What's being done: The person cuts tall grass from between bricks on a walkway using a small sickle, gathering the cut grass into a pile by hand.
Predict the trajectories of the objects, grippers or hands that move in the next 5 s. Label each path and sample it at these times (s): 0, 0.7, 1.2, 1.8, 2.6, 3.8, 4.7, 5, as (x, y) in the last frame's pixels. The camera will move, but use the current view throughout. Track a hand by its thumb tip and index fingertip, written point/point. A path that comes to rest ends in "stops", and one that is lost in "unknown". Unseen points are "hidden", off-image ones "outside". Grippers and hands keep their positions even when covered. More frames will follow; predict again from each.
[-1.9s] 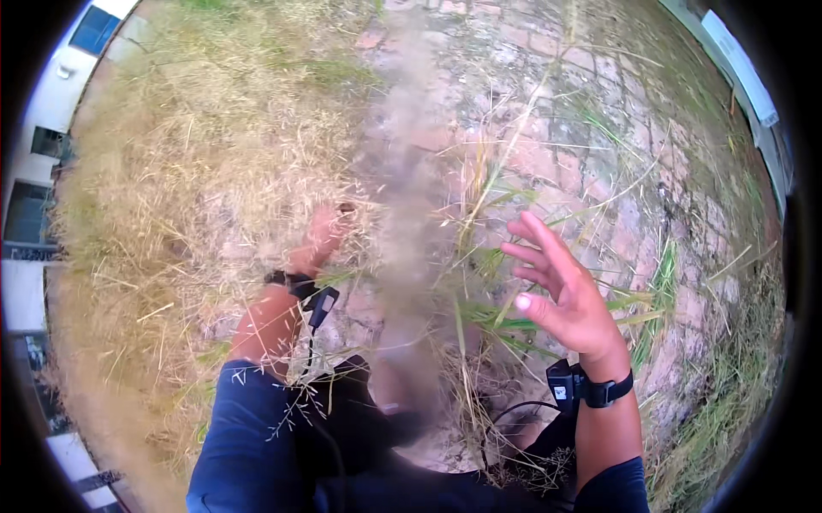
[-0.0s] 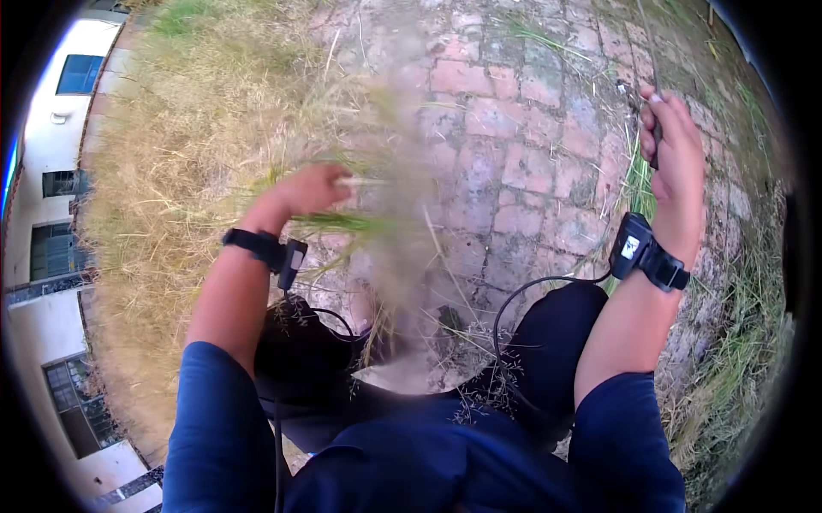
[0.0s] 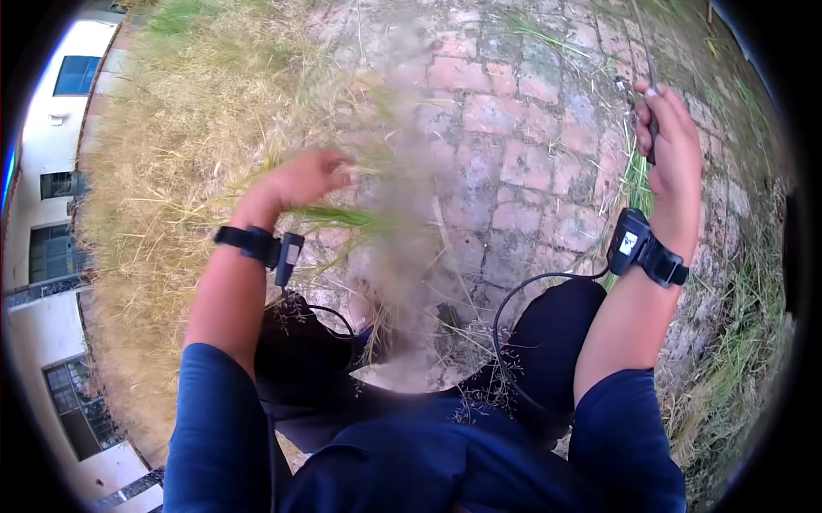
small sickle: (645, 51) (630, 123) (563, 208) (592, 187) (563, 170) (564, 165) (555, 171) (560, 172)
bunch of long grass stalks: (340, 205) (372, 192) (333, 223) (334, 227) (357, 199) (318, 222) (323, 225) (328, 224)
left hand: (346, 184)/(348, 165) (470, 247)/(472, 243) (442, 248)/(437, 254) (445, 249)/(442, 258) (478, 174)/(477, 179) (377, 278)/(376, 276) (446, 297)/(446, 298) (390, 278)/(388, 277)
right hand: (655, 93)/(641, 84) (640, 150)/(630, 157) (596, 253)/(589, 261) (629, 206)/(630, 200) (601, 165)/(601, 165) stops

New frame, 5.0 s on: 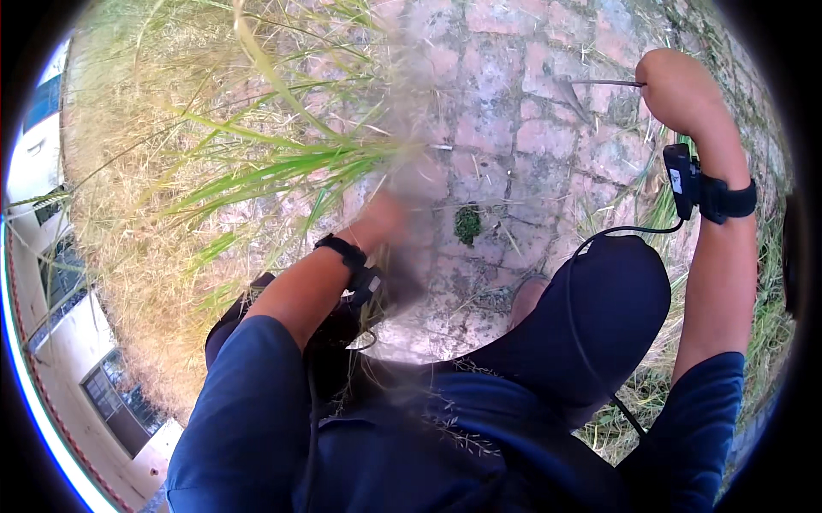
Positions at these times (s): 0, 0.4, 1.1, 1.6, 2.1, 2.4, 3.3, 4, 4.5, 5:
small sickle: (601, 82) (589, 72) (598, 74) (599, 73) (598, 70) (603, 75) (600, 74) (616, 85) (645, 111) (602, 62)
bunch of long grass stalks: (308, 160) (290, 171) (307, 178) (289, 183) (291, 180) (307, 174) (290, 167) (279, 180) (276, 166) (280, 169)
left hand: (390, 212)/(388, 209) (375, 231)/(377, 230) (362, 200)/(364, 197) (343, 217)/(342, 219) (356, 229)/(355, 229) (461, 248)/(471, 231) (452, 172)/(448, 171) (420, 156)/(416, 147) (427, 164)/(423, 170) (415, 175)/(412, 170)
right hand: (657, 85)/(656, 84) (650, 79)/(649, 80) (661, 76)/(660, 76) (660, 82)/(659, 79) (655, 82)/(652, 77) (659, 87)/(655, 84) (658, 90)/(653, 89) (669, 103)/(667, 102) (695, 157)/(691, 146) (663, 142)/(649, 128)

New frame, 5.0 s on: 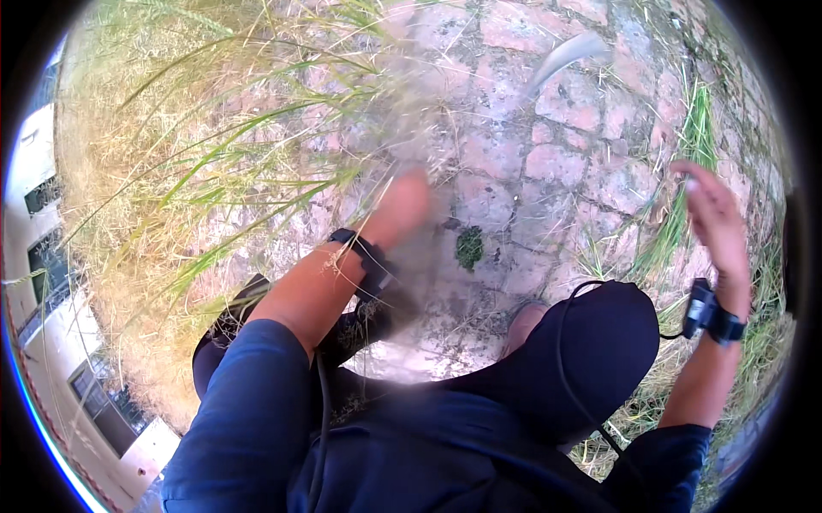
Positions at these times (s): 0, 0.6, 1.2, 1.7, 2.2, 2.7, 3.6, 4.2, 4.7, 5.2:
small sickle: (632, 96) (522, 124) (557, 99) (513, 106) (513, 115) (512, 80) (482, 92) (513, 120) (458, 122) (490, 144)
bunch of long grass stalks: (283, 180) (283, 191) (308, 180) (295, 141) (292, 152) (285, 125) (284, 187) (288, 196) (272, 208) (270, 211)
left hand: (424, 194)/(421, 188) (419, 196)/(416, 191) (467, 149)/(470, 141) (425, 120)/(426, 115) (423, 125)/(422, 120) (414, 101)/(419, 98) (401, 157)/(405, 146) (399, 171)/(403, 160) (376, 175)/(374, 167) (373, 177)/(376, 170)
right hand: (683, 186)/(671, 169) (541, 202)/(536, 188) (584, 159)/(574, 157) (539, 154)/(531, 157) (553, 176)/(549, 181) (542, 128)/(531, 132) (519, 137)/(510, 144) (553, 167)/(542, 171) (501, 158)/(495, 165) (539, 173)/(532, 180)

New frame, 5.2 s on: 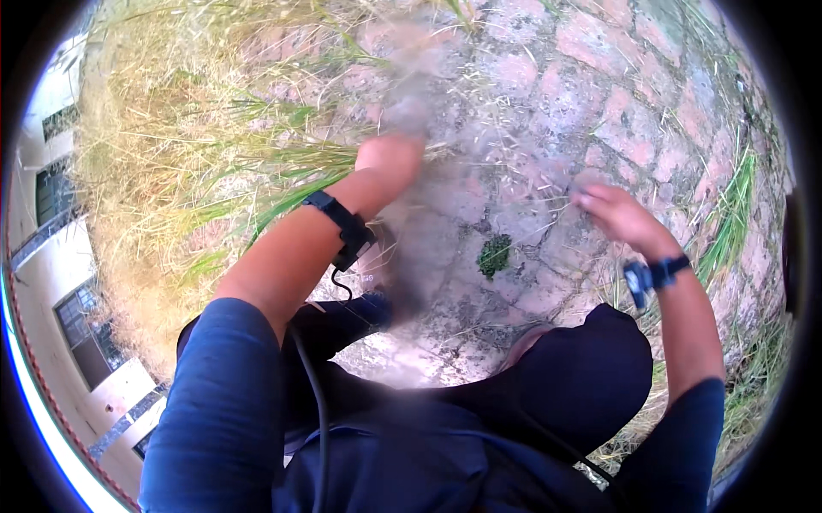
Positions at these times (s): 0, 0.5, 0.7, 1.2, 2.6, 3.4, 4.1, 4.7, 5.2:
small sickle: (539, 154) (482, 112) (459, 97) (451, 128) hidden outside outside (493, 122) (366, 181)
bunch of long grass stalks: (289, 173) (292, 171) (275, 178) (266, 178) (153, 133) (203, 313) (94, 350) (220, 345) (238, 232)
left hand: (407, 160)/(412, 153) (399, 155)/(404, 128) (377, 152)/(376, 128) (383, 160)/(381, 159) (258, 101)/(262, 102) (257, 320)/(255, 315) (116, 329)/(113, 332) (288, 334)/(288, 330) (313, 211)/(314, 200)
right hand: (583, 196)/(572, 201) (520, 148)/(512, 153) (495, 135)/(494, 144) (500, 151)/(502, 152) outside (686, 86)/(652, 64) (621, 95)/(585, 84) (572, 176)/(555, 176) (398, 201)/(395, 201)

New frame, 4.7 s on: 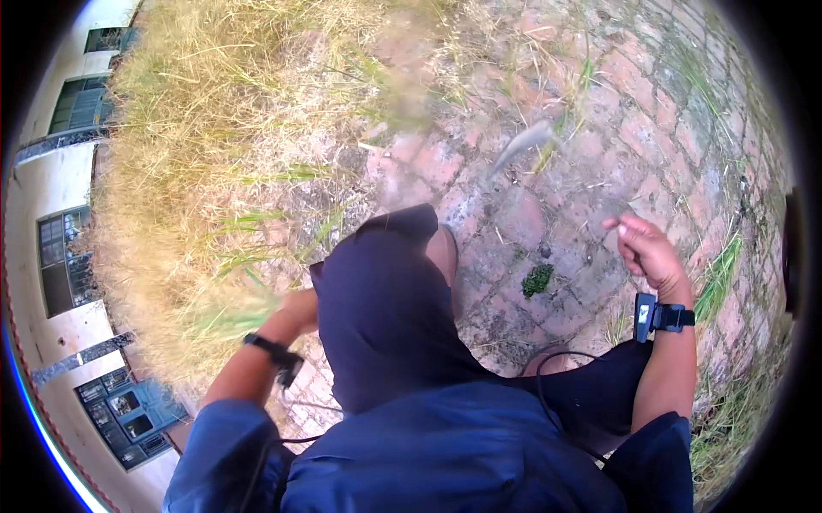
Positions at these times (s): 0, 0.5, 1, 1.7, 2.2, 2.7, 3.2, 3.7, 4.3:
small sickle: (581, 177) (446, 191) (453, 207) (473, 146) (487, 183) (437, 135) (514, 191) (524, 158) (578, 179)
bunch of long grass stalks: (244, 308) (297, 201) (289, 224) (341, 140) (322, 162) (306, 155) (335, 151) (397, 109) (412, 105)
left hand: (325, 313)/(322, 310) (380, 203)/(383, 195) (378, 205)/(379, 204) (430, 127)/(430, 122) (413, 164)/(415, 159) (391, 139)/(393, 134) (425, 165)/(427, 162) (484, 133)/(487, 127) (494, 161)/(503, 150)
right hand: (623, 225)/(610, 223) (473, 216)/(466, 216) (474, 229)/(471, 229) (480, 177)/(480, 173) (500, 229)/(495, 232) (444, 161)/(444, 163) (527, 232)/(518, 233) (524, 192)/(518, 193) (568, 216)/(559, 213)

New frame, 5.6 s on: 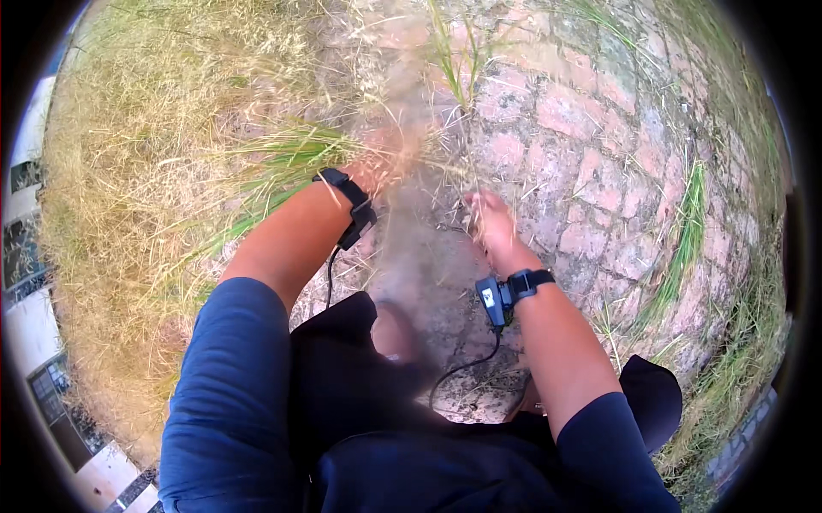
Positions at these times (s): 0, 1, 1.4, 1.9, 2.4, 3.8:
small sickle: (467, 154) (487, 127) (504, 202) (664, 125) (649, 139) (630, 147)
bunch of long grass stalks: (293, 164) (314, 140) (293, 162) (270, 210) (255, 141) (691, 175)
left hand: (413, 149)/(418, 132) (435, 127)/(431, 123) (400, 137)/(397, 134) (401, 235)/(413, 217) (374, 204)/(403, 161) (581, 276)/(545, 226)
right hand: (472, 201)/(467, 204) (493, 165)/(482, 172) (514, 248)/(502, 255) (652, 200)/(630, 193) (626, 183)/(614, 182) (600, 204)/(586, 201)

